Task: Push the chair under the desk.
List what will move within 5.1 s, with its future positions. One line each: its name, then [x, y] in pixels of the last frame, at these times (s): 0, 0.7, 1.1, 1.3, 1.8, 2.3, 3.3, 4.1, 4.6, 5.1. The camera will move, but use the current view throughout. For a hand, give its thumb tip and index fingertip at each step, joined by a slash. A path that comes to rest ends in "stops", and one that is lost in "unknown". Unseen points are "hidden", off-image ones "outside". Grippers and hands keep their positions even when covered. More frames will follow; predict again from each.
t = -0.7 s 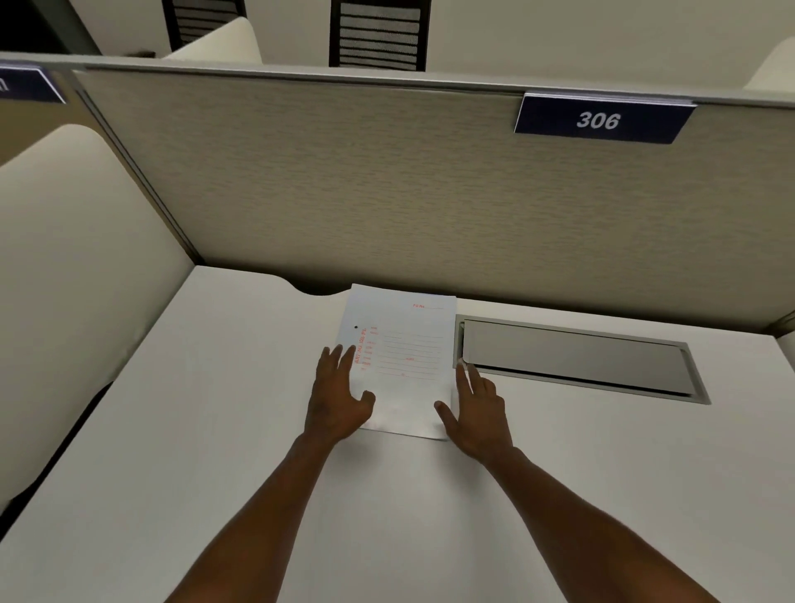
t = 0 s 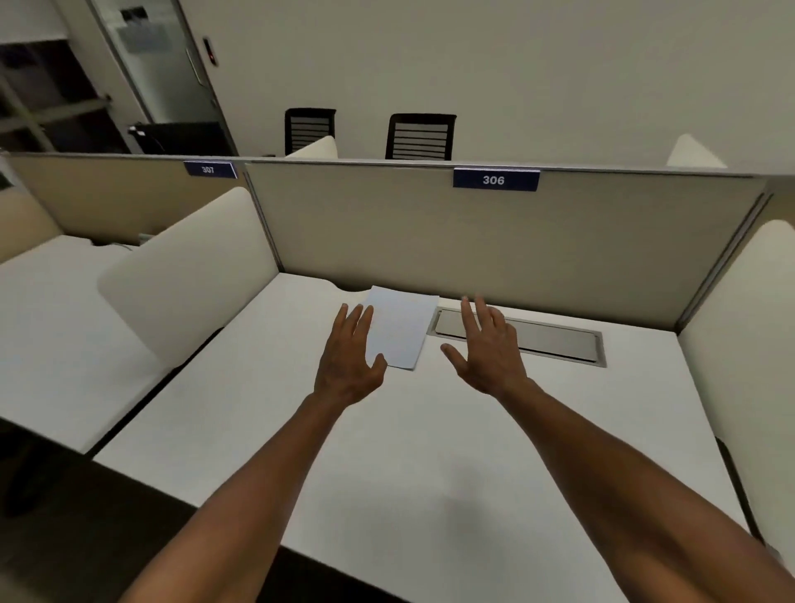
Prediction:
left hand: [380, 355]/[365, 308] [409, 540]/[377, 413] unknown
right hand: [444, 345]/[467, 300] [547, 497]/[598, 378] unknown

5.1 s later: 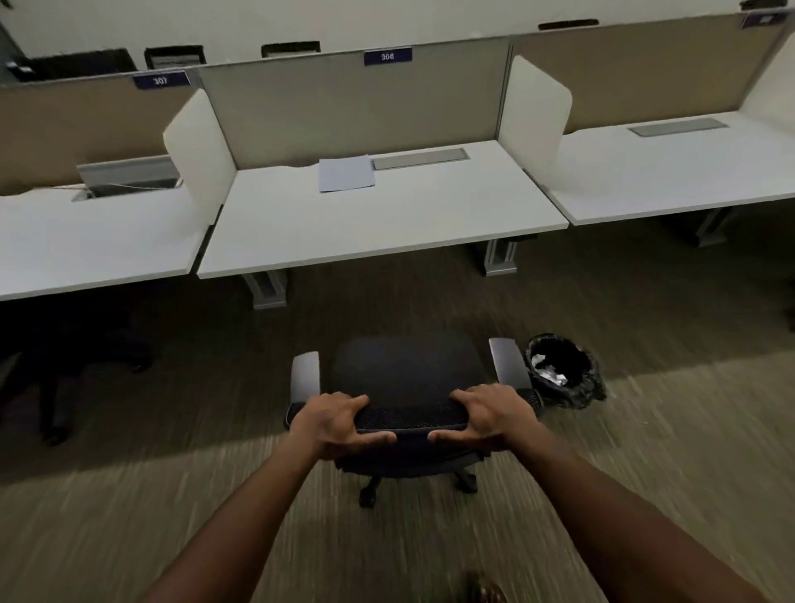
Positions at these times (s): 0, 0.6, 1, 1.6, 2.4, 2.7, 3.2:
black mesh-back office chair: [407, 405] [422, 308] [409, 258] [419, 217] [433, 198] [426, 199] [420, 207]
left hand: [394, 437]/[367, 412] [407, 335]/[381, 328] [409, 280]/[381, 283] [415, 232]/[389, 239] [421, 210]/[401, 217] [416, 210]/[394, 217] [398, 157]/[378, 155]
right hand: [431, 437]/[453, 404] [437, 333]/[458, 323] [432, 282]/[450, 276] [435, 233]/[448, 230] [440, 207]/[446, 209] [434, 207]/[445, 209] [429, 165]/[436, 143]

